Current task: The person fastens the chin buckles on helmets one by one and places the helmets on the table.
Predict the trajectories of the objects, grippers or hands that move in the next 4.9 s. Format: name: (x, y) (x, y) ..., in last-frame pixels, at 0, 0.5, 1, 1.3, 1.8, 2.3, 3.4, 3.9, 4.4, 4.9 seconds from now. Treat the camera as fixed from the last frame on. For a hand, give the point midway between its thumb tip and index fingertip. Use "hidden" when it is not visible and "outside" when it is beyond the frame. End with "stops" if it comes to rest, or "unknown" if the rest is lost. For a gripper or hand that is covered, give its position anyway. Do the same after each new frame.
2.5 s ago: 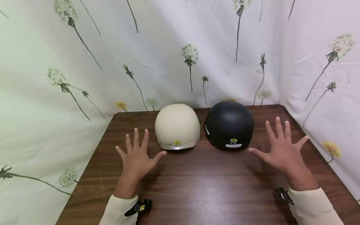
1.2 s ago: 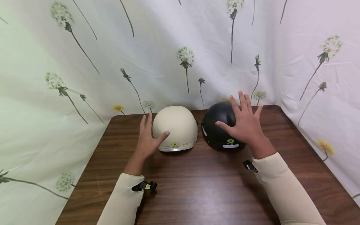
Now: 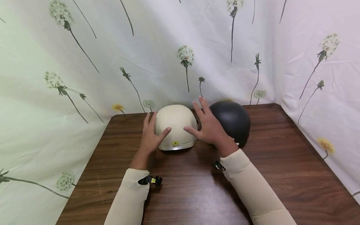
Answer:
right hand: (182, 115) (177, 118) (174, 122) stops

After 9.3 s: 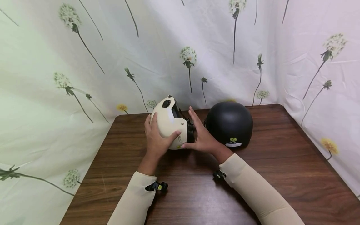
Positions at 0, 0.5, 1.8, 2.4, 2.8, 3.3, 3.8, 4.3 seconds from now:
left hand: (161, 121) (161, 121) (157, 120) (152, 119) (150, 121) (147, 119) stops

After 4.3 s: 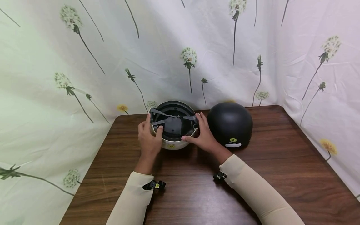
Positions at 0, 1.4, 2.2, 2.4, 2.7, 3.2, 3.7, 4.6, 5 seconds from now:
left hand: (148, 120) (149, 119) (150, 120) (149, 119) (151, 118) (160, 113) (169, 110) (187, 110) (189, 112)
right hand: (182, 124) (184, 122) (186, 121) (187, 120) (187, 120) (188, 120) (188, 122) (190, 123) (191, 124)

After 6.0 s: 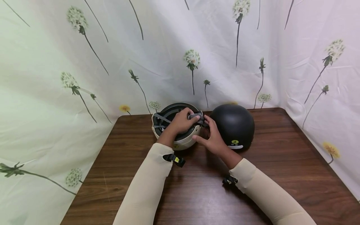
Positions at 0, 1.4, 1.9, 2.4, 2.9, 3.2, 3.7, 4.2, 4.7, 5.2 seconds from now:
left hand: (189, 117) (190, 117) (189, 117) (190, 119) (189, 119) (189, 117) (186, 112) (183, 109) (180, 109) (179, 109)
right hand: (193, 125) (197, 123) (197, 121) (198, 120) (198, 118) (199, 117) (199, 115) (196, 110) (194, 107) (190, 107)

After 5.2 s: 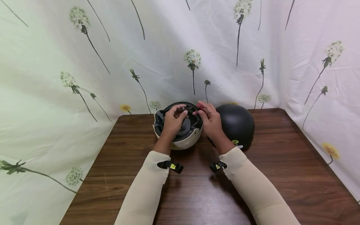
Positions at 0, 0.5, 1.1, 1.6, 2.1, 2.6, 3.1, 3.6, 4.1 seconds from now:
left hand: (180, 108) (179, 109) (181, 110) (183, 111) (184, 112) stops

